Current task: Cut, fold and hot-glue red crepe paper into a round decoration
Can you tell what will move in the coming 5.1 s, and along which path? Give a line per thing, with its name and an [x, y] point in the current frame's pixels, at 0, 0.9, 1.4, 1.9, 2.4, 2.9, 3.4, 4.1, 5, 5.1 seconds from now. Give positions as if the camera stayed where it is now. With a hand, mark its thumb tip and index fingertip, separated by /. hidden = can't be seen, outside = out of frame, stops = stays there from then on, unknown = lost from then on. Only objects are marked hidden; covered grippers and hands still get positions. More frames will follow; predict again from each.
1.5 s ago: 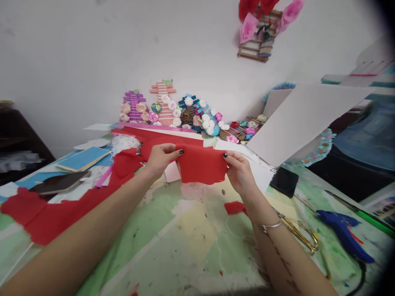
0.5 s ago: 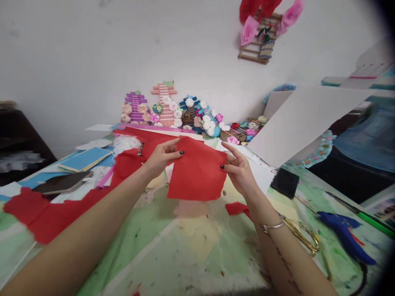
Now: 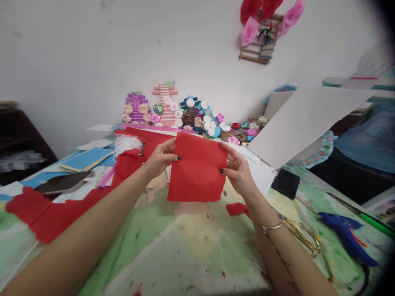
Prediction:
rectangular red crepe paper sheet: [197, 169] [198, 166] [199, 161] [200, 164] [202, 168] [187, 208] [182, 218] [174, 217] [181, 203] [180, 203]
left hand: [182, 158]/[187, 139] [184, 147]/[178, 149] [184, 144]/[179, 148] [187, 148]/[183, 145] [191, 138]/[183, 141] unknown
right hand: [222, 172]/[222, 144] [221, 162]/[221, 156] [226, 158]/[225, 154] [228, 157]/[228, 156] [239, 151]/[240, 151] [214, 168]/[219, 168] [208, 179]/[204, 176] [203, 173]/[195, 179] [208, 168]/[204, 174] [203, 171]/[200, 173]

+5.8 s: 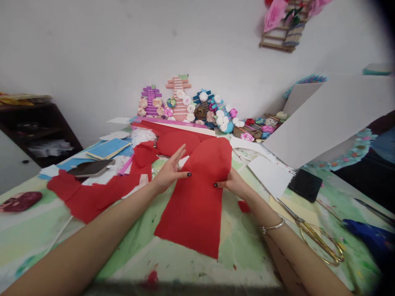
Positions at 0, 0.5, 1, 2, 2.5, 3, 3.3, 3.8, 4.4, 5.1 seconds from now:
rectangular red crepe paper sheet: [197, 197] [197, 206] [204, 191] [202, 192] [202, 192] [202, 192] [202, 189] [202, 190] [201, 188] [202, 203]
left hand: [193, 174]/[187, 145] [188, 172]/[191, 159] [193, 173]/[190, 154] [190, 169]/[187, 163] [187, 166]/[186, 163] [186, 164]/[186, 163] [185, 163]/[186, 161] [185, 163]/[186, 162] [186, 156]/[180, 154] [191, 175]/[187, 178]
right hand: [215, 185]/[212, 167] [217, 193]/[209, 177] [217, 174]/[220, 154] [216, 171]/[216, 166] [219, 168]/[218, 164] [221, 167]/[219, 164] [222, 165]/[221, 160] [224, 165]/[222, 162] [227, 160]/[230, 161] [215, 179]/[219, 180]

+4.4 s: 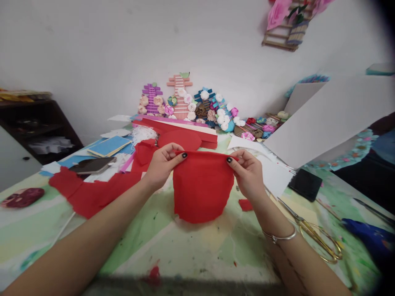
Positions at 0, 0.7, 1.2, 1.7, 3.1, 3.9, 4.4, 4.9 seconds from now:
rectangular red crepe paper sheet: [202, 186] [203, 201] [204, 200] [204, 203] [206, 209] [209, 185] [209, 186] [204, 185]
left hand: [189, 154]/[182, 153] [192, 173]/[188, 177] [195, 184]/[189, 170] [193, 180]/[187, 172] [208, 180]/[205, 174] [195, 168]/[193, 165] [195, 170]/[195, 165] [190, 161]/[187, 160]
right hand: [229, 159]/[232, 160] [216, 177]/[220, 178] [219, 179]/[222, 179] [220, 181]/[224, 182] [211, 176]/[209, 173] [226, 163]/[229, 160] [227, 164]/[227, 158] [227, 163]/[232, 165]

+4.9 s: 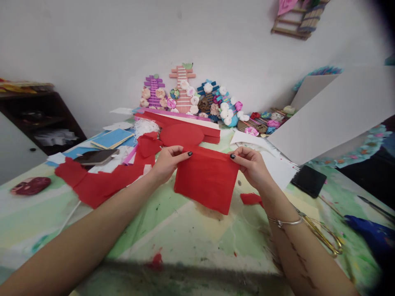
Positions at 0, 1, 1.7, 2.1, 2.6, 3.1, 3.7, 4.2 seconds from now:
rectangular red crepe paper sheet: [207, 178] [216, 159] [224, 152] [224, 142] [223, 144] [223, 146] [234, 163] [200, 201]
left hand: [193, 154]/[190, 154] [215, 141]/[214, 138] [215, 137]/[211, 135] [211, 129]/[206, 127] [210, 127]/[204, 126] [211, 128]/[209, 125] [222, 153]/[213, 139] [178, 202]/[176, 196]
right hand: [231, 157]/[236, 159] [221, 135]/[224, 131] [237, 126]/[244, 126] [243, 122]/[252, 124] [242, 122]/[252, 123] [243, 123]/[244, 121] [226, 128]/[223, 130] [183, 175]/[179, 177]

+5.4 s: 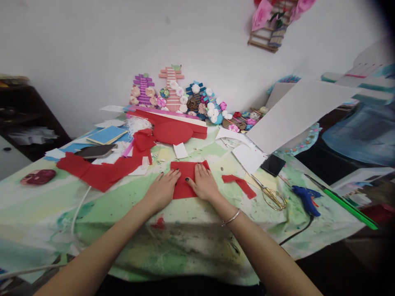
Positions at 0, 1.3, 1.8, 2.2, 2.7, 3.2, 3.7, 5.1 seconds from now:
left hand: [172, 184]/[180, 174] [182, 173]/[189, 167] [193, 165]/[196, 167] [207, 169]/[209, 167] [206, 169]/[208, 165] [210, 173]/[208, 164] [213, 178]/[209, 165] [211, 168]/[208, 153]
right hand: [186, 178]/[195, 165] [191, 173]/[203, 162] [205, 172]/[209, 164] [207, 176]/[209, 167] [208, 180]/[210, 171] [211, 187]/[212, 174] [213, 191]/[212, 184] [215, 197]/[212, 194]

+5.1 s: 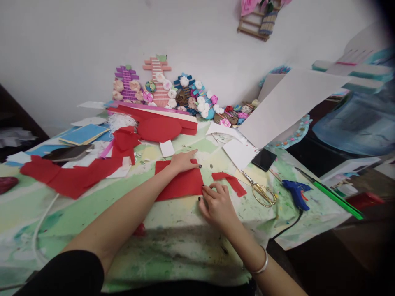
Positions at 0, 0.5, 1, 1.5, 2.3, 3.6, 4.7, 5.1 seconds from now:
rectangular red crepe paper sheet: [181, 182] [182, 181] [181, 183] [181, 183] [181, 183] [177, 164] [185, 183] [189, 187]
small red crepe paper scrap strip: [231, 181] [231, 181] [220, 176] [186, 175] [83, 154] stops
left hand: [200, 165]/[197, 150] [200, 160]/[192, 150] [196, 152]/[192, 147] [192, 155]/[198, 163] [135, 145]/[129, 143] [180, 147]/[180, 150] [179, 155]/[174, 157] [176, 162]/[175, 158]
right hand: [202, 197]/[200, 194] [202, 196]/[200, 195] [224, 178]/[222, 168] [190, 166]/[187, 165] [211, 171]/[203, 167] [191, 152]/[190, 155] [205, 157]/[205, 157] [211, 165]/[208, 165]

